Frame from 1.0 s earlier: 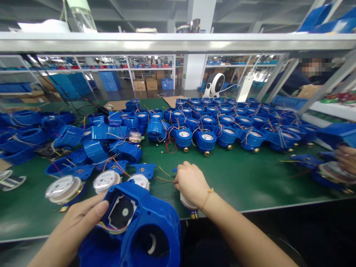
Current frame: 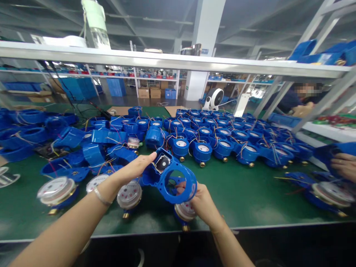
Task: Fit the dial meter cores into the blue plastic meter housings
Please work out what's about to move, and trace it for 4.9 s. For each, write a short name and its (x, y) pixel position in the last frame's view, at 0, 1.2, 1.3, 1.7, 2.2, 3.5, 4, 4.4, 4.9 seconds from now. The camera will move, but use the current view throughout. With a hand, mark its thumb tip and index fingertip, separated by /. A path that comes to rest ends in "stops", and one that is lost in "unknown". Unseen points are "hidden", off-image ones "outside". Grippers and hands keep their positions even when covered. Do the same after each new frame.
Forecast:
blue plastic meter housing: (169, 177) (169, 182) (171, 184) (179, 186) (182, 192) (180, 196) (180, 196) (181, 197) (187, 193)
white dial meter core: (185, 210) (185, 210) (185, 210) (185, 210) (185, 210) (185, 210) (182, 202) (182, 203) (190, 200)
left hand: (157, 154)/(160, 163) (162, 158)/(163, 170) (164, 159)/(166, 171) (174, 160)/(173, 174) (186, 165)/(179, 173) (162, 201)/(161, 199) (175, 174)/(176, 177) (174, 175)/(178, 177) (176, 175)/(177, 173)
right hand: (179, 190)/(176, 187) (174, 190)/(176, 190) (173, 191)/(175, 188) (197, 185)/(193, 179) (182, 214)/(186, 208) (206, 187)/(204, 180) (195, 174)/(191, 173) (195, 175)/(191, 173) (183, 209)/(188, 198)

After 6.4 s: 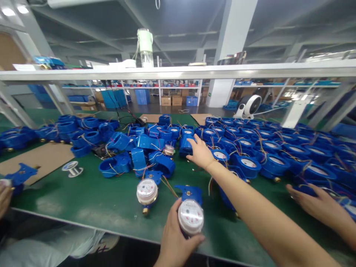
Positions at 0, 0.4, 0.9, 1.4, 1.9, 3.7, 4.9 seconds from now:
blue plastic meter housing: (186, 145) (186, 146) (190, 151) (210, 159) (197, 196) (143, 207) (172, 187)
left hand: (197, 236)/(180, 201) (198, 238)/(182, 200) (195, 235)/(181, 201) (194, 237)/(179, 202) (188, 203)/(185, 182) (120, 178)/(128, 193) (171, 161)/(165, 178)
right hand: (189, 157)/(188, 139) (186, 147)/(188, 135) (195, 145)/(200, 138) (225, 172)/(223, 170) (216, 230)/(223, 197) (177, 197)/(178, 194) (184, 198)/(183, 204)

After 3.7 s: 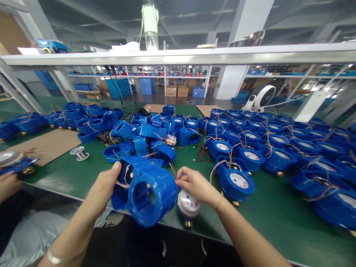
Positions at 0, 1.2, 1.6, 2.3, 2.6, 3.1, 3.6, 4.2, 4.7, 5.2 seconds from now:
blue plastic meter housing: (144, 190) (176, 175) (172, 174) (180, 176) (182, 177) (192, 188) (191, 192) (191, 193) (181, 190) (183, 189)
left hand: (121, 162)/(130, 177) (172, 149)/(166, 165) (169, 151)/(159, 166) (180, 152)/(171, 168) (183, 153)/(170, 166) (200, 163)/(180, 169) (194, 153)/(189, 159) (191, 172)/(190, 179) unknown
right hand: (176, 183)/(177, 181) (183, 185)/(181, 190) (179, 185)/(178, 191) (177, 183)/(179, 182) (199, 178)/(193, 175) (200, 189)/(203, 173) (204, 194)/(208, 181) (202, 176)/(200, 167) (194, 178)/(196, 168) (196, 175)/(197, 168)

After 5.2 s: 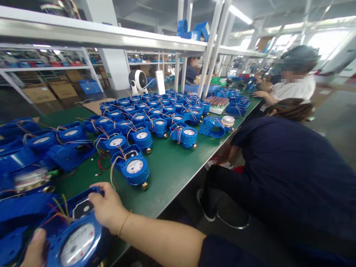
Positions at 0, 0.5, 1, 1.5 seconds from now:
white dial meter core: (78, 245) (78, 241) (84, 239) (82, 240)
blue plastic meter housing: (75, 232) (81, 230) (85, 230) (79, 230)
left hand: (51, 223)/(72, 217) (49, 223)/(62, 213) (49, 223)/(70, 212) (60, 254)/(59, 242)
right hand: (89, 196)/(90, 186) (86, 187)/(86, 191) (83, 189)/(84, 194) (90, 253)/(102, 206)

